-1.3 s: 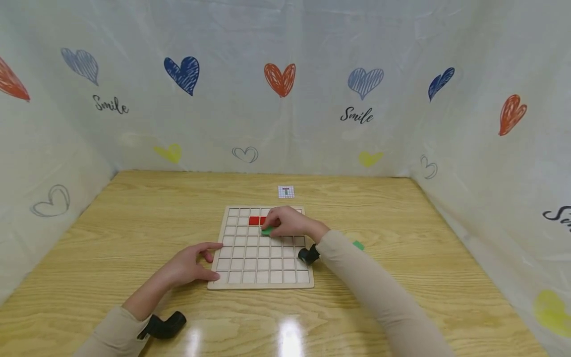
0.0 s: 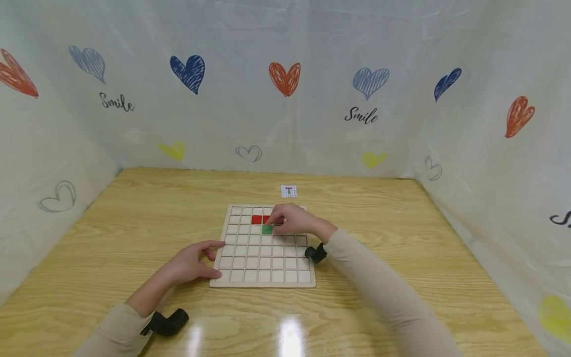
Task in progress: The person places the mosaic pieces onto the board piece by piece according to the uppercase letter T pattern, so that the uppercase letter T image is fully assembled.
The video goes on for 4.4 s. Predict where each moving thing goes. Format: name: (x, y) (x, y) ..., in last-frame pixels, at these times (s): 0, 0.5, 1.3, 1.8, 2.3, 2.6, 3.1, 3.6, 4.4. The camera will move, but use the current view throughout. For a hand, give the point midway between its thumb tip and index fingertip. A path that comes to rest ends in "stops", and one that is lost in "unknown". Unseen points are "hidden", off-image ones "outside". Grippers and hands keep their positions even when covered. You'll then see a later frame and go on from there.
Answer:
green square mosaic tile: hidden hidden (342, 255) (342, 255) (342, 255) (343, 253) (343, 255) (339, 254) (325, 249)
right hand: (266, 231) (282, 239) (307, 245) (321, 251) (332, 258) (337, 260) (340, 262) (337, 259) (323, 252)

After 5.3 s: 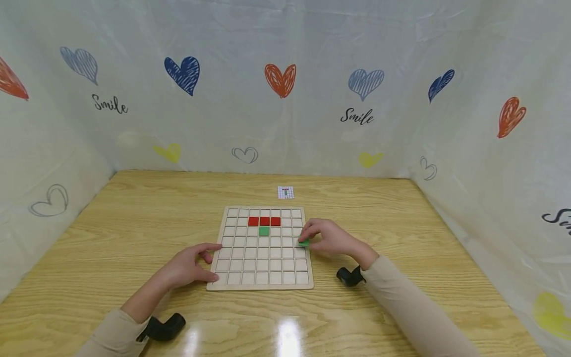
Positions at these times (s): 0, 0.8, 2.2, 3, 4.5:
green square mosaic tile: (303, 244) (287, 241) (263, 241) stops
right hand: (300, 248) (283, 244) (260, 244) (275, 242) (334, 241)

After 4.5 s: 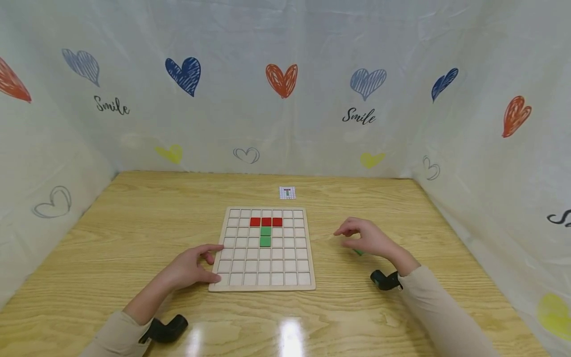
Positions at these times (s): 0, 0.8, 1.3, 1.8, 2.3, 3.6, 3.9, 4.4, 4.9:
green square mosaic tile: (359, 252) (360, 250) (359, 248) (344, 246) (324, 244) (283, 251) (276, 252) (265, 255) (265, 253)
right hand: (336, 242) (356, 255) (353, 255) (339, 252) (318, 250) (277, 258) (269, 258) (261, 260) (261, 259)

